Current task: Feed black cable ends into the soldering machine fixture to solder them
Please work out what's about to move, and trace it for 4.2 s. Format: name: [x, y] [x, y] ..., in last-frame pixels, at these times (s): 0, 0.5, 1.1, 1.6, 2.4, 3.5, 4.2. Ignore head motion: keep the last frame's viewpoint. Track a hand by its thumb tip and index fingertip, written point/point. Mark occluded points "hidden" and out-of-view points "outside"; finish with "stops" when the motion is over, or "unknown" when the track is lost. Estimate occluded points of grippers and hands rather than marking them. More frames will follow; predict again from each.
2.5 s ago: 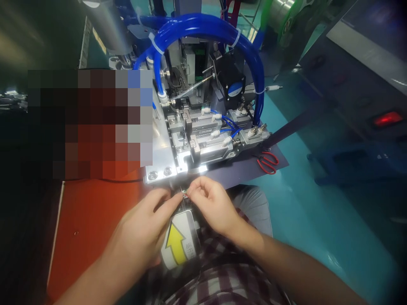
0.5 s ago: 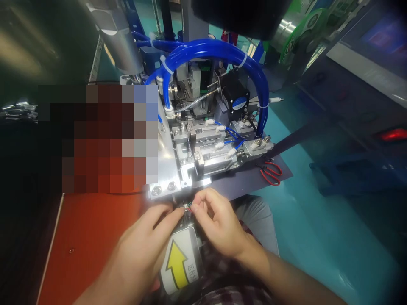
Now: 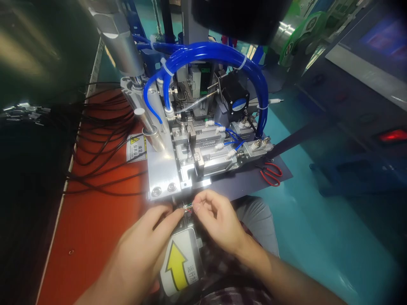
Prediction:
black cable with exposed wire ends: [186, 208] [185, 209] [186, 209] [185, 213] [185, 243] [187, 240] [188, 246]
left hand: [163, 229]/[180, 215] [163, 229]/[181, 212] [163, 229]/[183, 213] [165, 237]/[175, 217] [190, 246]/[184, 251] [192, 242]/[186, 250] [189, 246]/[183, 254]
right hand: [193, 206]/[195, 211] [191, 208]/[194, 212] [196, 206]/[194, 207] [193, 210]/[193, 217] [191, 245]/[190, 252] [189, 249]/[195, 249] [190, 252]/[200, 253]

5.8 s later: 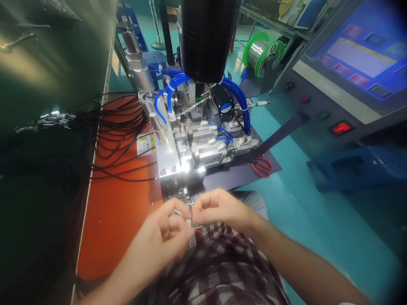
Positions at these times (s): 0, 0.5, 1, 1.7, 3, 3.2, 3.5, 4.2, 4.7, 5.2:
black cable with exposed wire ends: [190, 220] [189, 216] [183, 205] [180, 197] [182, 203] [183, 205] [183, 206] [181, 203] [184, 198] [182, 200]
left hand: [196, 231]/[186, 224] [194, 220]/[186, 230] [188, 205]/[181, 218] [181, 197]/[178, 207] [183, 200]/[175, 216] [183, 203]/[175, 220] [186, 203]/[178, 219] [182, 200]/[177, 214] [183, 195]/[179, 208] [186, 194]/[179, 209]
right hand: [193, 223]/[197, 223] [191, 211]/[194, 214] [183, 211]/[184, 209] [186, 192]/[190, 203] [185, 203]/[188, 208] [185, 204]/[189, 208] [185, 203]/[188, 207] [191, 203]/[188, 209] [186, 198]/[189, 202] [184, 200]/[188, 203]

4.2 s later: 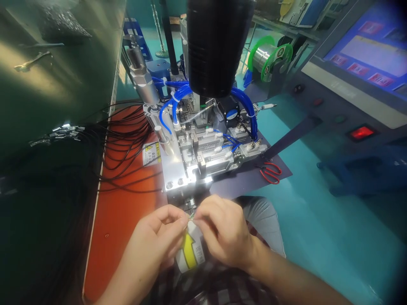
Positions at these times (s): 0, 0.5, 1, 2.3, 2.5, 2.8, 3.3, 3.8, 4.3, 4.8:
black cable with exposed wire ends: [189, 218] [192, 211] [190, 214] [192, 216] [193, 220] [194, 218] [194, 221] [193, 205] stops
left hand: [190, 214]/[185, 229] [191, 209]/[187, 221] [194, 208]/[187, 223] [193, 211]/[188, 225] [195, 212]/[189, 228] [194, 219]/[190, 227] [185, 227]/[193, 229] [191, 206]/[191, 210] [189, 206]/[188, 210] [187, 205]/[188, 209]
right hand: [200, 218]/[197, 225] [194, 212]/[198, 215] [192, 214]/[196, 216] [193, 219]/[196, 222] [199, 220]/[200, 227] [198, 216]/[202, 222] [197, 220]/[201, 230] [198, 205]/[199, 209] [195, 208]/[198, 211] [193, 203]/[198, 208]

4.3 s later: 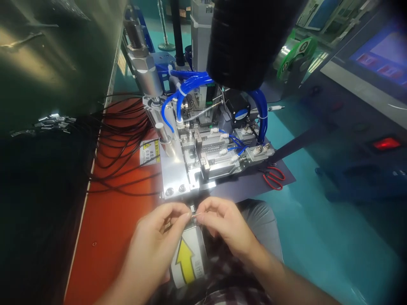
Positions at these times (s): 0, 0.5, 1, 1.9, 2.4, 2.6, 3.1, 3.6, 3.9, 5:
left hand: [189, 214]/[187, 218] [187, 213]/[188, 217] [185, 217]/[190, 211] [187, 218]/[190, 213] [188, 218]/[190, 210] [187, 217]/[190, 212] [185, 218]/[189, 210] stops
right hand: [196, 217]/[200, 221] [194, 211]/[199, 216] [196, 206]/[201, 213] [198, 205]/[203, 213] [197, 205]/[202, 211] [196, 206]/[201, 212] [197, 206]/[200, 211] [198, 207]/[202, 212] stops

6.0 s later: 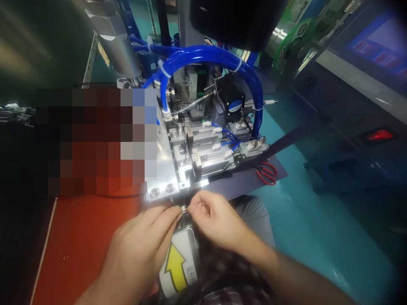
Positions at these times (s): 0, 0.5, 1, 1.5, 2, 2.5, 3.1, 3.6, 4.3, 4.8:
left hand: [173, 221]/[180, 212] [169, 224]/[173, 216] [157, 228]/[171, 216] [157, 225]/[173, 217] [156, 227]/[173, 217] [155, 227]/[173, 215] [156, 230]/[172, 216] stops

